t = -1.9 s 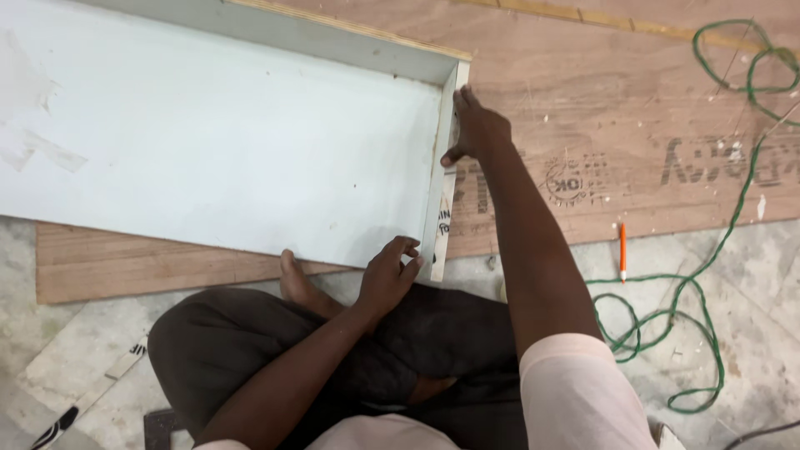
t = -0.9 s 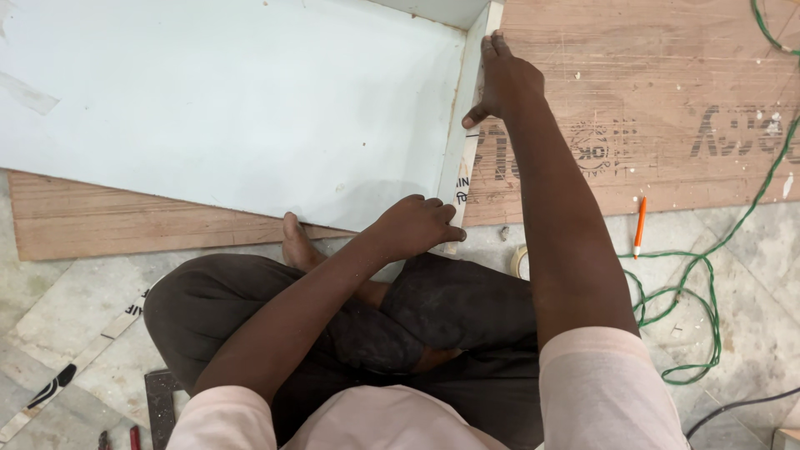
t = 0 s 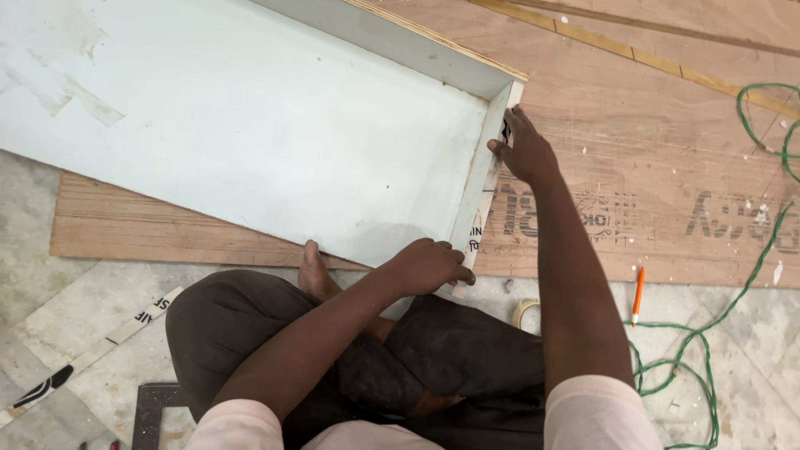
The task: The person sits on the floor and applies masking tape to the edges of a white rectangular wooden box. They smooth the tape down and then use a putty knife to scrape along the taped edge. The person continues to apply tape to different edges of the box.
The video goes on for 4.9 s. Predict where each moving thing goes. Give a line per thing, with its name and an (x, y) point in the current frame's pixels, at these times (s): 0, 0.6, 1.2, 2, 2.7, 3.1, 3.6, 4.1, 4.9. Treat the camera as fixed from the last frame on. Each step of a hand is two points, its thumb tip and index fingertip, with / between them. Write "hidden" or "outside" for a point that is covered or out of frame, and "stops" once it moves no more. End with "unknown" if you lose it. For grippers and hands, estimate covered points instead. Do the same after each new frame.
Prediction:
left hand: (444, 276)/(467, 280) (445, 281)/(467, 283) (451, 283)/(469, 283) (451, 277)/(469, 283) (451, 278)/(471, 281) (454, 279)/(473, 278) (482, 199)/(482, 170) (479, 207)/(482, 182) (480, 270)/(466, 237)

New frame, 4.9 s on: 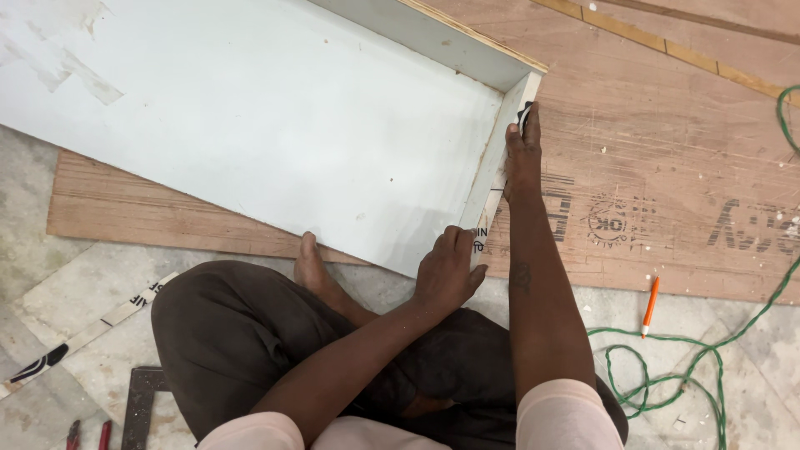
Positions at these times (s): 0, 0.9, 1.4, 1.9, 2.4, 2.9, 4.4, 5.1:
left hand: (484, 271)/(471, 235) (482, 275)/(475, 226) (475, 276)/(493, 232) (475, 275)/(490, 237) (478, 278)/(490, 242) (477, 278)/(491, 242) (474, 269)/(490, 240) (475, 276)/(493, 262)
right hand: (509, 126)/(533, 105) (516, 123)/(543, 99) (513, 125)/(539, 101) (509, 125)/(530, 102) (515, 123)/(542, 104) (513, 123)/(539, 98) (519, 115)/(540, 93) (517, 107)/(519, 120)

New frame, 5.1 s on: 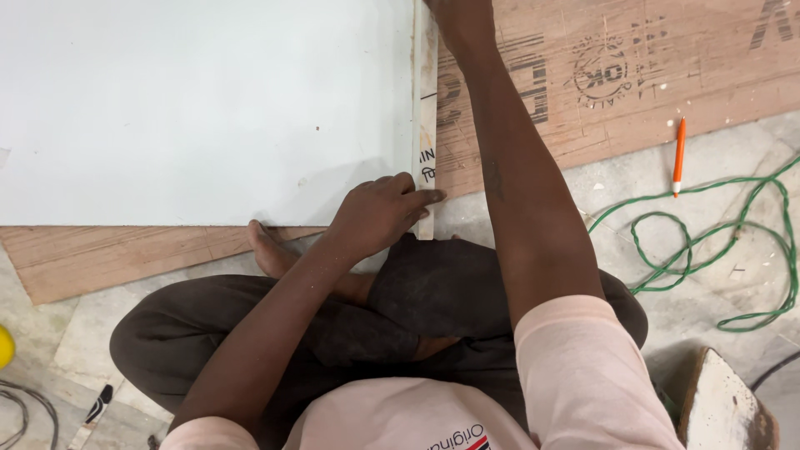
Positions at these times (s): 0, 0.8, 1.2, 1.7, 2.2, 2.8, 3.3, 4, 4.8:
white edge-banding strip with black-printed face: (429, 90) (425, 86) (423, 76) (422, 96) (412, 88) (415, 110) (365, 218) (367, 208) (319, 205)
yellow plastic glue tub: (5, 346) (5, 346) (5, 346) (5, 346) (5, 346) (5, 346) outside (142, 164) (294, 128)
short white glue applicator strip: hidden hidden hidden hidden hidden outside outside (26, 222) (183, 170)
left hand: (424, 217)/(440, 194) (413, 212)/(430, 204) (410, 215)/(430, 202) (413, 216)/(431, 205) (412, 212)/(433, 189) (30, 343)/(27, 336) outside (115, 202)/(113, 189) (317, 208)/(321, 196)

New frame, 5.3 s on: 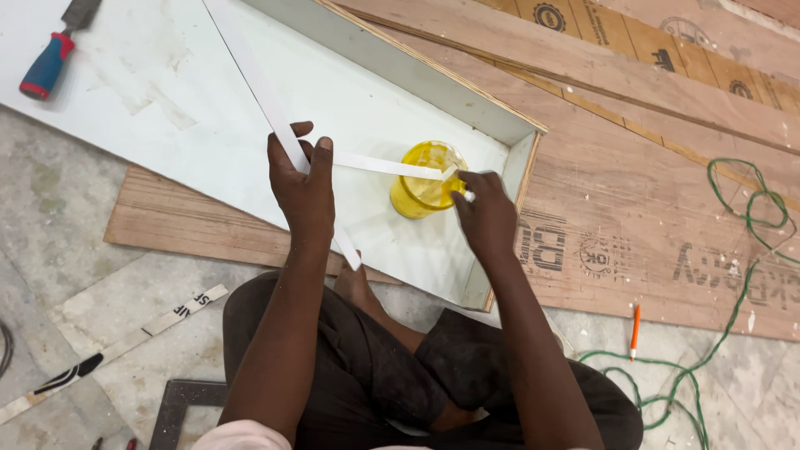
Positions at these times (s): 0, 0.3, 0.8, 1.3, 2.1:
white edge-banding strip with black-printed face: (281, 129) (264, 127) (382, 96) (395, 70) (385, 94)
short white glue applicator strip: (381, 166) (383, 163) (456, 100) (471, 68) (438, 112)
left hand: (330, 144)/(313, 131) (317, 144)/(302, 133) (395, 146)/(388, 128) (403, 98)/(400, 83) (395, 118)/(393, 105)
right hand: (452, 194)/(458, 174) (366, 175)/(367, 148) (448, 93)/(458, 79) (458, 72)/(474, 53) (454, 128)/(457, 110)

